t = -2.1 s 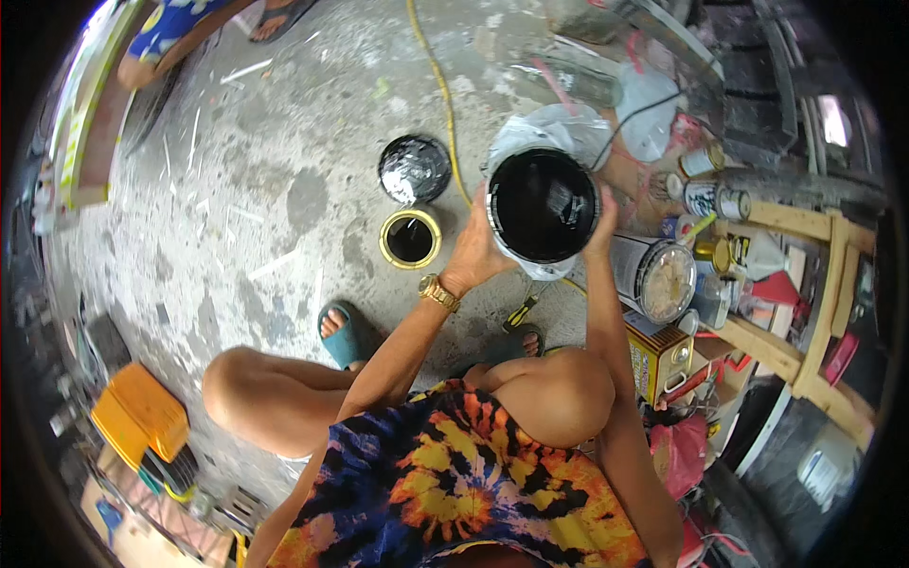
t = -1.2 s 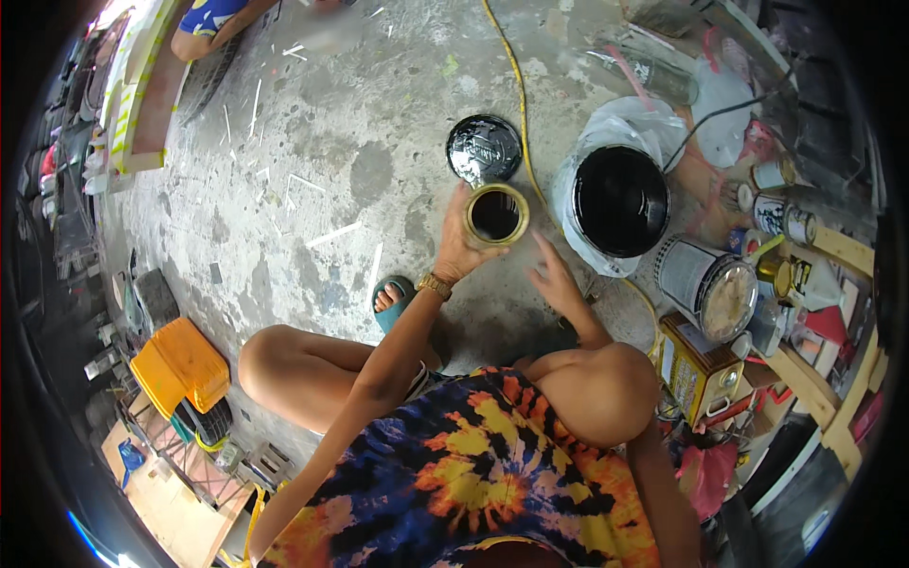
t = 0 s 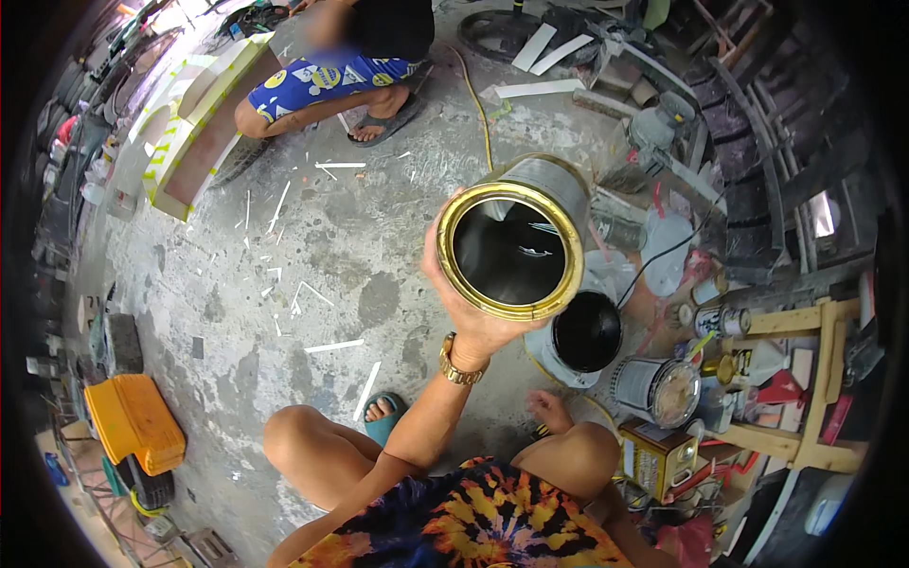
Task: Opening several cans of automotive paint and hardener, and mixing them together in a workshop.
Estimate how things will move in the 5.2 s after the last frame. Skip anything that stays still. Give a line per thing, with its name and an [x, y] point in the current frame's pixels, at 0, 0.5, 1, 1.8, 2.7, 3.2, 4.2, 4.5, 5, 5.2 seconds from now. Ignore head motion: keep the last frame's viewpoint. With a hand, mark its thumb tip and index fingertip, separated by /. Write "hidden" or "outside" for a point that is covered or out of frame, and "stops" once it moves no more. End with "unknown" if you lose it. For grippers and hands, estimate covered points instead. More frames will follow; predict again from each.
small round yellow can: [511, 250] [518, 259] [488, 278] [404, 287] [400, 321] stops
round metal paint can lid: [471, 291] [471, 291] [471, 291] [471, 291] [474, 289] [466, 281] [600, 324] [587, 330] stops
yellow and black screwdriver: [540, 432] [540, 432] [540, 432] [540, 432] [540, 432] [540, 432] [540, 432] [540, 432] [591, 417] [670, 379]
left hand: [565, 309]/[438, 221] [581, 324]/[460, 228] [500, 310]/[457, 253] [428, 297]/[380, 278] [458, 309]/[445, 306] [448, 296]/[440, 302] [567, 364]/[578, 359] [552, 370]/[559, 365] [574, 364]/[600, 326] [573, 364]/[600, 323]
right hand: [530, 405]/[527, 394] [545, 409]/[543, 401] [533, 410]/[530, 402] [510, 385]/[508, 378] [494, 315]/[500, 303] [483, 349]/[480, 346] [546, 424]/[543, 421] [543, 428]/[545, 427] [590, 417]/[597, 416] [659, 385]/[668, 378]

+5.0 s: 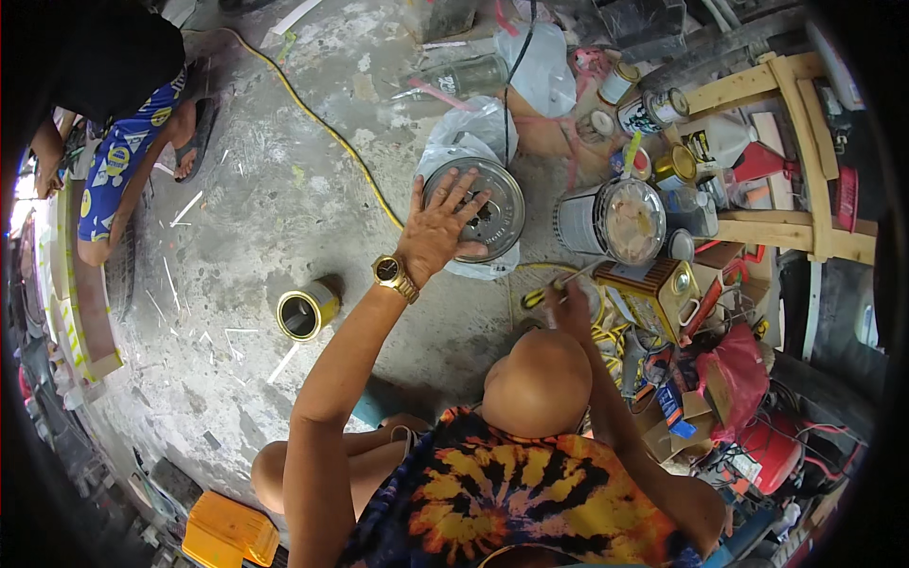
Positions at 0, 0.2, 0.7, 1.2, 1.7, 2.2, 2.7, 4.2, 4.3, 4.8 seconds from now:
small round yellow can: [303, 314] [303, 314] [303, 314] [303, 314] [303, 314] [303, 314] [303, 314] [267, 261] [273, 256] [309, 245]
yellow and black screwdriver: [547, 291] [605, 222] [563, 210] [482, 188] [463, 306] [489, 310] stops
flat red tool: [704, 308] [704, 308] [704, 308] [704, 308] [704, 308] hidden hidden hidden [711, 290] [698, 331]
left hand: [485, 251]/[490, 194] [484, 251]/[487, 190] [423, 253]/[420, 191] [317, 348]/[276, 335] [288, 368]/[264, 336] [266, 336]/[263, 343] [317, 325]/[287, 312] [302, 303]/[283, 279] [296, 282]/[243, 251] [326, 260]/[286, 241]
right hand: [547, 290]/[556, 283] [596, 233]/[603, 219] [560, 211]/[563, 196] [472, 198]/[477, 183] [466, 323]/[459, 313] [499, 310]/[494, 294] [542, 346]/[541, 334] [693, 313]/[701, 308] [694, 303]/[702, 299] [682, 343]/[690, 333]

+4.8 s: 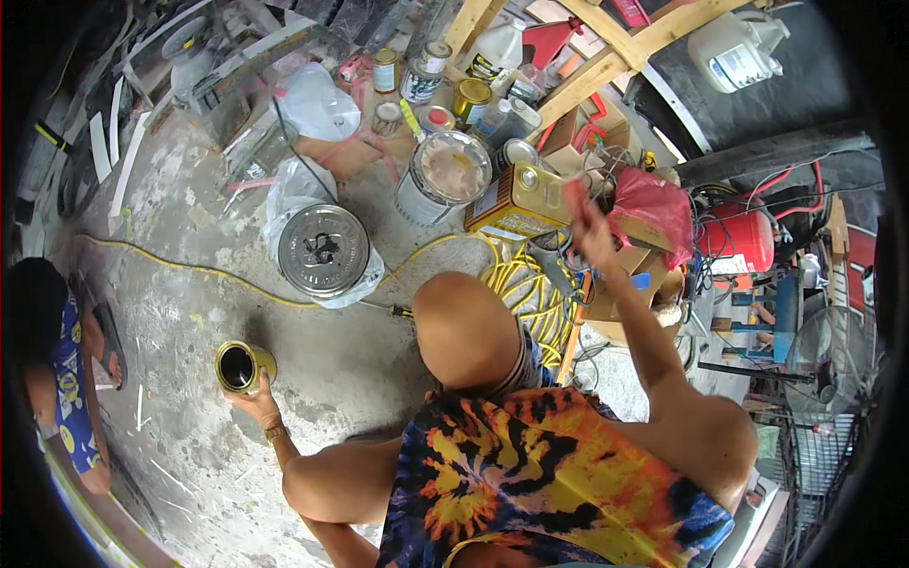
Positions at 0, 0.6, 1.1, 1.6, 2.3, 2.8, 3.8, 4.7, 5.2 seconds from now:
small round yellow can: [240, 368] [237, 434] stops
yellow and black screwdriver: [396, 310] [396, 310] [396, 310] hidden hidden [401, 305] [323, 376] [318, 365] [315, 377]
rectangular gold tin with handle: [518, 203] [518, 203] [548, 193] [357, 327] [254, 364] [259, 359] stops
flat red tool: [578, 203] [555, 272] hidden hidden hidden hidden hidden hidden hidden
left hand: [260, 370]/[222, 377] [281, 396]/[237, 402] [275, 410]/[218, 392] [266, 406]/[215, 398] [265, 428]/[214, 421] [287, 409]/[256, 385] [300, 402]/[228, 376] [299, 411]/[235, 384] [296, 396]/[234, 366]
right hand: [572, 222]/[573, 210] [553, 179]/[550, 179] [615, 118]/[609, 109] [382, 190]/[364, 130] [255, 370]/[240, 359] [406, 317]/[398, 300] [334, 382]/[310, 375] [331, 370]/[302, 361] [328, 378]/[304, 373]

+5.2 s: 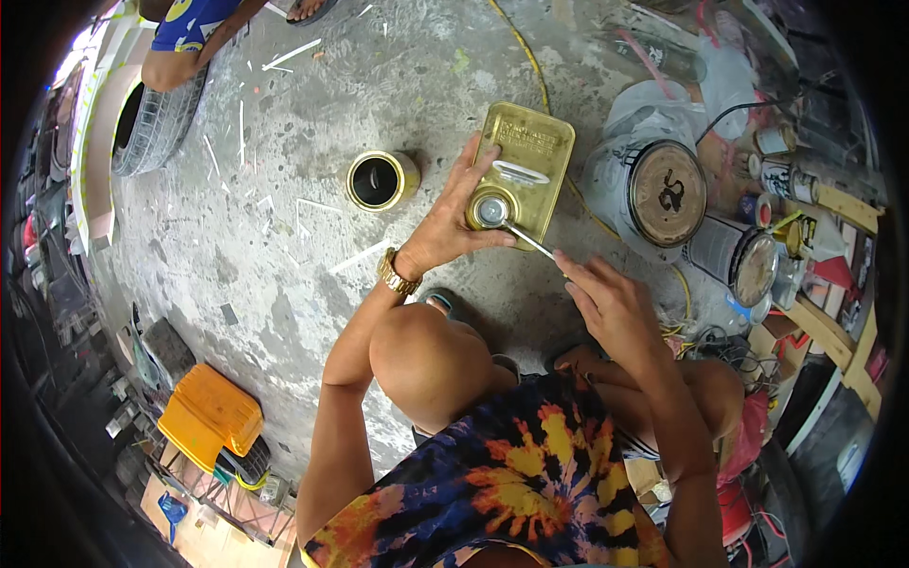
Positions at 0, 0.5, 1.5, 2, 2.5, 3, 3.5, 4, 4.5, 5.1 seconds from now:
small round yellow can: [378, 180] [378, 180] [378, 180] [378, 180] [378, 180] [378, 179] [383, 217] [362, 209] [336, 206] [327, 207]
rectangular gold tin with handle: [521, 175] [521, 175] [521, 175] [521, 175] [521, 175] [521, 175] [506, 187] [459, 197] [422, 200] [421, 200]
small round metal cap: [491, 210] [490, 208] [488, 205] [442, 237] [455, 241] stops
left hand: [514, 245]/[499, 150] [520, 248]/[505, 156] [483, 233]/[492, 219] [449, 248]/[450, 242] [407, 218]/[347, 208] [414, 193]/[355, 172] [418, 238]/[350, 203] [399, 233]/[341, 193] [375, 229]/[321, 194] [367, 232]/[321, 198]
right hand: [578, 284]/[568, 253] [567, 297]/[556, 262] [564, 278]/[558, 249] [569, 265]/[573, 247] [569, 182]/[502, 165] [561, 144]/[548, 99] [543, 175]/[459, 177] [490, 204]/[401, 176] [426, 205]/[365, 176] [396, 221]/[362, 181]

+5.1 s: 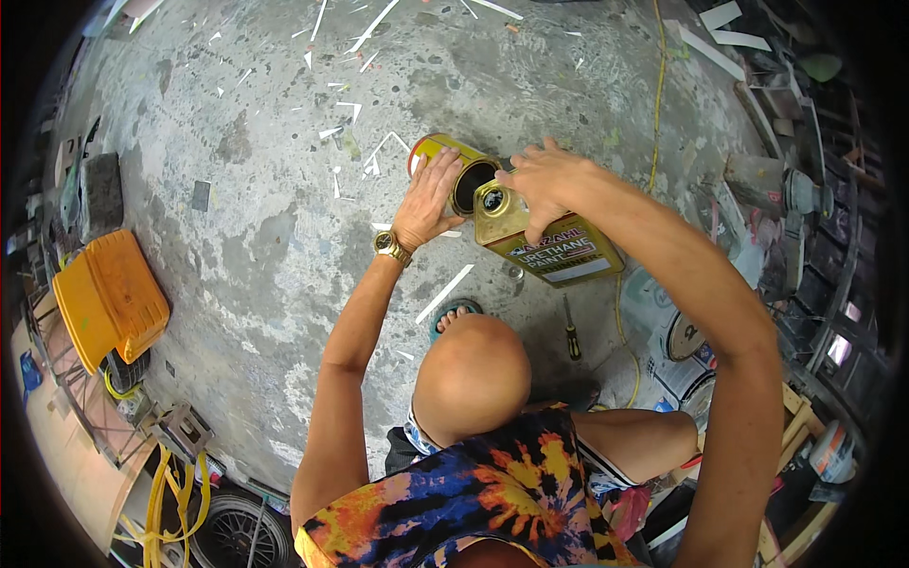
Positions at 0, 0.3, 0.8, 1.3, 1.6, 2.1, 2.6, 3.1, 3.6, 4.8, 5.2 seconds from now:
small round yellow can: [464, 175] [465, 178] [501, 204] [519, 231] [523, 226] [538, 246] [496, 227] [481, 229] [495, 232] [521, 240] [526, 238]
yellow and black screwdriver: [571, 334] [571, 334] [571, 334] [571, 334] [571, 334] [563, 325] [560, 322] [503, 316] [542, 266] [529, 237] [519, 257]
rectangular gold tin with handle: [548, 231] [550, 233] [606, 268] [612, 286] [624, 263] [640, 265] stops
left hand: [463, 218]/[462, 160] [465, 220]/[461, 161] [511, 242]/[466, 176] [519, 264]/[485, 195] [521, 262]/[486, 187] [517, 268]/[518, 212] [483, 259]/[475, 198] [441, 271]/[441, 286] [489, 268]/[483, 191] [508, 277]/[536, 212] [509, 274]/[538, 210]
right hand: [543, 241]/[510, 177] [550, 245]/[514, 178] [636, 303]/[622, 230] [635, 316]/[638, 257] [642, 294]/[656, 236] [568, 341]/[578, 330] [575, 343]/[581, 335] [532, 340]/[529, 316] [556, 287]/[564, 272] [534, 265]/[537, 253] [534, 264]/[542, 248]

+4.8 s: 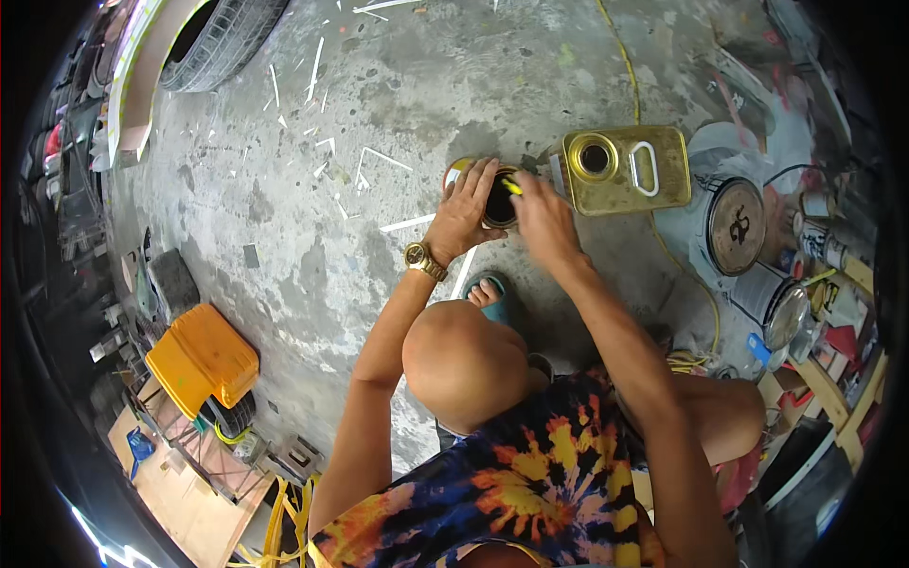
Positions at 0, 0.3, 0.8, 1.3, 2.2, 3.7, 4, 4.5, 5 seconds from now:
small round yellow can: [491, 193] [495, 190] [495, 194] [497, 192] [494, 193] [454, 191] [438, 175] [429, 160] [440, 136]
yellow and black screwdriver: [511, 187] [509, 211] [519, 187] [508, 215] [505, 212] [477, 204] [468, 174] [464, 176] [499, 144]
left hand: [502, 234]/[495, 161] [502, 231]/[495, 159] [505, 233]/[502, 163] [503, 233]/[498, 160] [495, 229]/[484, 161] [494, 229]/[418, 179] [483, 215]/[406, 164] [476, 195]/[368, 152] [500, 174]/[380, 121]
right hand: [520, 213]/[519, 201] [520, 213]/[523, 193] [521, 208]/[526, 188] [517, 216]/[522, 199] [511, 217]/[514, 202] [492, 214]/[486, 180] [477, 201]/[474, 166] [488, 197]/[485, 154] [573, 165]/[569, 109]

